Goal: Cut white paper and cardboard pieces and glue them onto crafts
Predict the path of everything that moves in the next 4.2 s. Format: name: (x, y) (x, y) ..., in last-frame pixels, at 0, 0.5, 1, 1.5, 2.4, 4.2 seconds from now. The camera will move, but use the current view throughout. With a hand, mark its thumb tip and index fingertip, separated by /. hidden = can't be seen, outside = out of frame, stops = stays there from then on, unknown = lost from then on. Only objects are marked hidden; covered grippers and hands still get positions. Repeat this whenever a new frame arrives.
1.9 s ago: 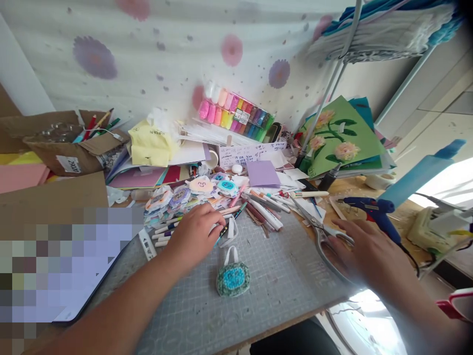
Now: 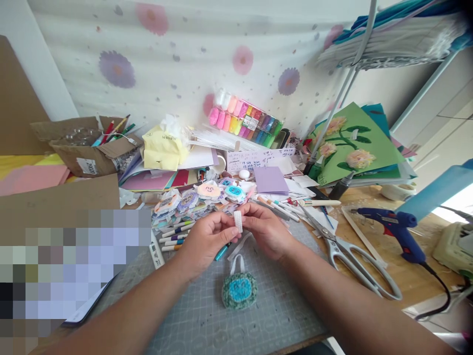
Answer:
white paper piece: hidden hidden (214, 232) (216, 233) (234, 223) (290, 288)
short white paper strip: (238, 221) (259, 238) (259, 238) (259, 238) hidden hidden
thin white paper offcut: (238, 248) (238, 248) (235, 242) (243, 217) (249, 243) hidden
left hand: (239, 228)/(235, 230) (228, 226)/(227, 229) (212, 221)/(212, 221) (214, 226)/(214, 228) (237, 227)/(236, 223) (305, 283)/(292, 296)
right hand: (239, 219)/(242, 220) (253, 228)/(252, 226) (249, 238)/(244, 242) (249, 226)/(252, 227) (237, 221)/(244, 227) (314, 293)/(311, 296)

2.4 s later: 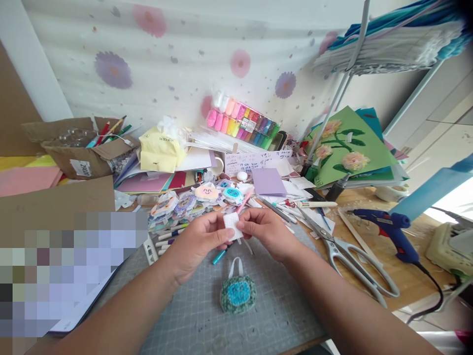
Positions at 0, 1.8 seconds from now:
white paper piece: (232, 226) (289, 292)
left hand: (236, 230)/(234, 226) (304, 287)/(291, 300)
right hand: (236, 224)/(242, 230) (313, 297)/(309, 300)

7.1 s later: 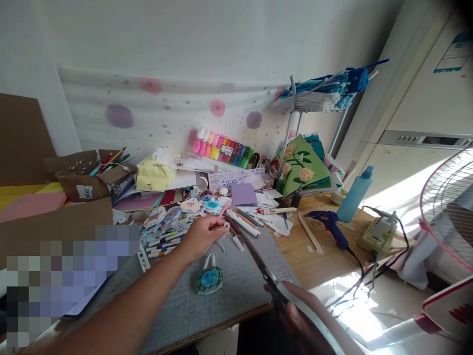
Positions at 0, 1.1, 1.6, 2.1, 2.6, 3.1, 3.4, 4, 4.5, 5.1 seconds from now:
large silver scissors: (273, 285) (266, 231) stops
white paper piece: (226, 227) (199, 229) (208, 228) (207, 225) (207, 225) (209, 229) (208, 229) (210, 225) (210, 225) (211, 231)
short white paper strip: (239, 244) (239, 244) (239, 244) (239, 244) (239, 244) (239, 244) (239, 244) (239, 244) (238, 246) (212, 228)
left hand: (231, 229)/(228, 232) (199, 227)/(198, 229) (204, 231)/(209, 228) (205, 226)/(210, 233) (210, 231)/(210, 236) (210, 235)/(208, 243) (209, 233)/(208, 238) (208, 230)/(207, 239) (209, 231)/(207, 240) (212, 233)/(211, 240)
right hand: (288, 295)/(276, 279) (197, 232)/(201, 233) (205, 222)/(212, 226) (206, 217)/(213, 222) (204, 220)/(212, 222) (208, 219)/(214, 212) (208, 219)/(214, 215) (241, 233)/(235, 236) (239, 239)/(235, 241) (213, 226)/(219, 222)

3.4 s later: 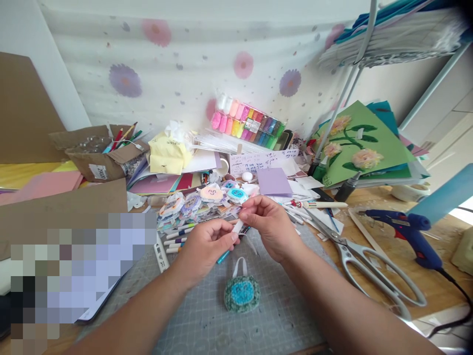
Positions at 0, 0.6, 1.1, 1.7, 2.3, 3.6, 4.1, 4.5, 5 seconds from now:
large silver scissors: (345, 248) (345, 248) (345, 248) (345, 248) (345, 248) (345, 248) (372, 258) (343, 316) (284, 249)
white paper piece: (237, 228) (239, 222) (239, 222) (242, 231) (241, 229) (239, 228) (229, 229) (231, 231) (249, 250)
short white paper strip: (274, 246) (274, 246) (275, 249) (243, 228) (243, 227) hidden hidden hidden hidden
left hand: (239, 234)/(238, 240) (238, 230)/(236, 241) (239, 230)/(237, 241) (242, 233)/(242, 242) (246, 241)/(243, 240) (240, 235)/(236, 244) (229, 240)/(223, 249) (232, 242)/(228, 253) (247, 262)/(237, 268)
right hand: (239, 216)/(245, 209) (276, 232)/(268, 234) (274, 239)/(270, 243) (246, 226)/(254, 222) (245, 222)/(253, 219) (327, 239)/(322, 232) (372, 271)/(372, 244) (336, 317)/(305, 267) (251, 261)/(269, 224)

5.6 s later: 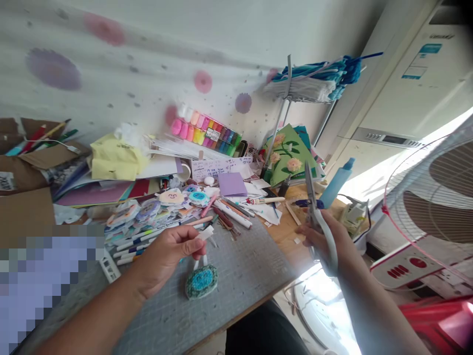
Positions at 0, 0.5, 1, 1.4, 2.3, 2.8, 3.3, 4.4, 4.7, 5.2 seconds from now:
large silver scissors: (315, 212) (314, 221) (317, 218) (304, 216) (269, 278) (272, 287) (260, 290) (221, 286) (224, 288) (227, 297)
white paper piece: (206, 234) (205, 232) (206, 233) (204, 231) (272, 252) (270, 262) (251, 261) (201, 250) stops
left hand: (206, 240)/(201, 251) (203, 240)/(199, 245) (206, 241)/(201, 246) (206, 236)/(201, 241) (288, 269)/(277, 266) (281, 278)/(273, 272) (265, 273)/(256, 270) (214, 261)/(208, 261) stops
right hand: (297, 229)/(303, 213) (298, 233)/(303, 216) (301, 232)/(307, 216) (307, 233)/(284, 213) (330, 286)/(300, 287) (294, 311)/(290, 292) (299, 306)/(296, 310) (277, 300)/(272, 293) (288, 294)/(288, 319) (329, 297)/(322, 294)

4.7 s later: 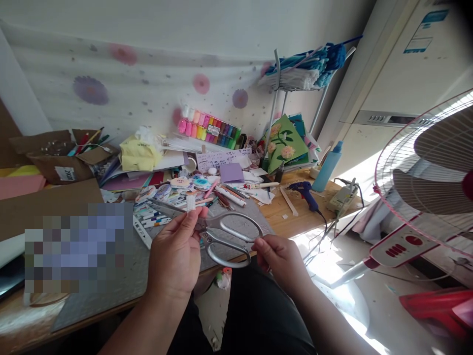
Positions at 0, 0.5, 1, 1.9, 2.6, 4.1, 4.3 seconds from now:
large silver scissors: (207, 227) (207, 230) (217, 233) (213, 236) (216, 248) (206, 239) (215, 238)
white paper piece: (191, 203) (190, 203) (207, 204) hidden (213, 214) (196, 205) (201, 207)
left hand: (199, 209)/(196, 210) (198, 209)/(196, 210) (212, 210)/(211, 209) (198, 213)/(200, 211) (217, 220)/(217, 221) (203, 213)/(200, 211) (209, 211)/(207, 211)
right hand: (255, 238)/(256, 255) (281, 237)/(275, 234) (248, 239)/(244, 240) (249, 250)/(250, 253) (240, 243)/(240, 235) unknown

